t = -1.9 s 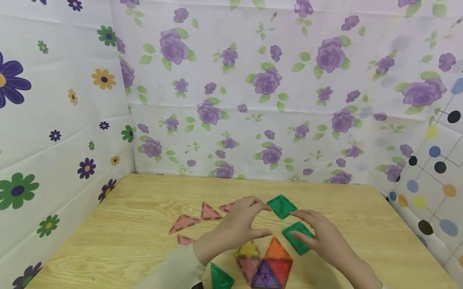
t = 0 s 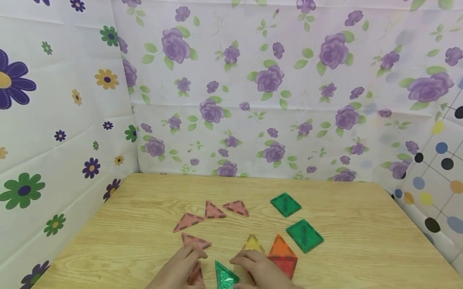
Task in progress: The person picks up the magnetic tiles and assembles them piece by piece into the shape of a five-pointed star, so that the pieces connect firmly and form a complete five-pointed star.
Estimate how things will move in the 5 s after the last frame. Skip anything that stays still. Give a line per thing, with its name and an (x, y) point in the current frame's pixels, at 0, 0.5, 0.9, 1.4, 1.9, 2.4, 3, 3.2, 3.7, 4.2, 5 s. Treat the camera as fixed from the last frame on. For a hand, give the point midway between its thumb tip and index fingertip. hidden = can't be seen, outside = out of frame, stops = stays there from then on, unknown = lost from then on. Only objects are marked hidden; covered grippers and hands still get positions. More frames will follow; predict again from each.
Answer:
pink triangular magnetic tile: (198, 279) (199, 278) (203, 277) (210, 278) (211, 279) (210, 275) stops
left hand: (207, 269) (206, 267) (211, 274) (217, 275) (217, 272) (214, 244) (216, 211) stops
right hand: (228, 269) (220, 277) (220, 280) (221, 279) (222, 280) (224, 273) (232, 235) (233, 222) (236, 205) (235, 204) (234, 208)

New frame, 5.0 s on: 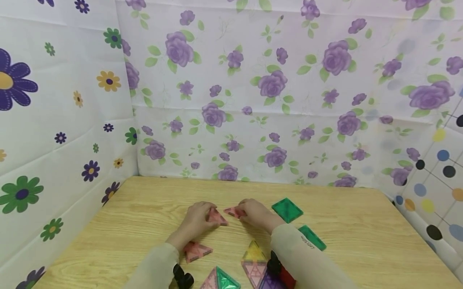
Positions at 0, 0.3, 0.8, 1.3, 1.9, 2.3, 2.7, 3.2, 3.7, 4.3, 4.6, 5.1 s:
pink triangular magnetic tile: (216, 218) (219, 220) (224, 222) (228, 224) (230, 225) (231, 225) (230, 226) (227, 229) (230, 226) stops
pink triangular magnetic tile: (234, 212) (235, 212) (237, 214) (238, 217) (239, 221) (239, 221) (238, 221) (230, 216) (237, 221) stops
left hand: (217, 213) (220, 215) (225, 218) (228, 221) (230, 221) (227, 215) (215, 208) (202, 211) (195, 216) (188, 221) stops
right hand: (235, 213) (236, 213) (238, 218) (240, 222) (240, 224) (237, 219) (232, 217) (216, 225) (199, 238) (194, 249) stops

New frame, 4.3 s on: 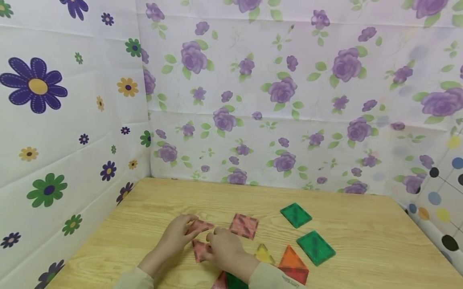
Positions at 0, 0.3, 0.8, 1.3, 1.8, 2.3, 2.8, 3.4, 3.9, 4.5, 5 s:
pink triangular magnetic tile: (198, 226) (198, 226) (199, 227) (201, 228) (203, 231) (204, 234) (207, 236) (210, 237) stops
pink triangular magnetic tile: (200, 250) (201, 251) (201, 250) (207, 250) (211, 253) (213, 251) (215, 249) stops
left hand: (198, 222) (199, 223) (200, 225) (200, 230) (198, 241) (202, 242) (204, 245) (207, 246) (210, 239) (217, 227) (227, 221)
right hand: (204, 249) (201, 251) (202, 250) (213, 253) (217, 252) (219, 249) (220, 246) (219, 245) (223, 242) (228, 235) (243, 227)

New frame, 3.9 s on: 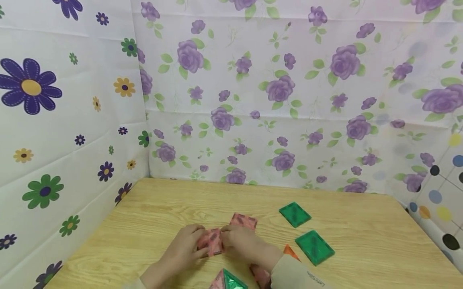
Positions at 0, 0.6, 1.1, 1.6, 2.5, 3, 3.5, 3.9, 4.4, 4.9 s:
multicolored five-triangle magnetic tile assembly: (262, 275) (262, 275) (262, 275) (262, 275) (262, 275) (262, 275) (279, 265) (279, 265) (277, 263) (275, 262)
left hand: (208, 239) (215, 228) (224, 221) (242, 224) (258, 253) (259, 267) (258, 267) (258, 267) (255, 263) (253, 264)
right hand: (221, 242) (226, 235) (240, 227) (260, 224) (283, 244) (287, 255) (288, 262) (285, 264) (284, 261) (287, 265)

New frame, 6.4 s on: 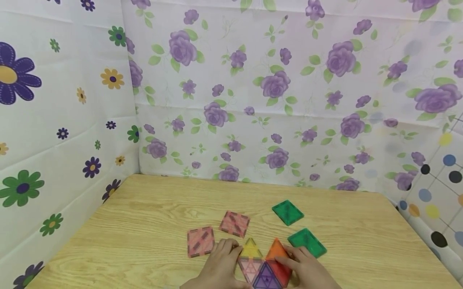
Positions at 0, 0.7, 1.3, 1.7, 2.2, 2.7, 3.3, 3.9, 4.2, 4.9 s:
multicolored five-triangle magnetic tile assembly: (265, 267) (265, 266) (265, 267) (266, 268) (266, 269) (267, 269) (266, 267) (265, 266) (265, 261) (263, 255)
left hand: (245, 263) (244, 263) (243, 266) (244, 266) (245, 266) (245, 267) (247, 260) (243, 251) (241, 247) (238, 242)
right hand: (271, 267) (276, 263) (282, 261) (285, 260) (284, 259) (283, 260) (284, 256) (284, 252) (285, 248) (283, 241)

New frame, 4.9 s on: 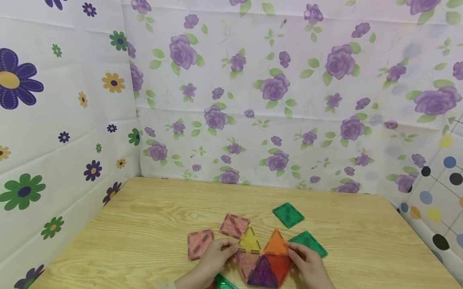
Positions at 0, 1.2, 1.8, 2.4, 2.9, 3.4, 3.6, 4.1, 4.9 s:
left hand: (238, 245) (240, 247) (242, 247) (248, 249) (248, 253) (248, 252) (248, 253) (248, 252) (230, 220)
right hand: (284, 243) (274, 245) (272, 247) (272, 247) (271, 246) (266, 251) (266, 252) (267, 251) (260, 221)

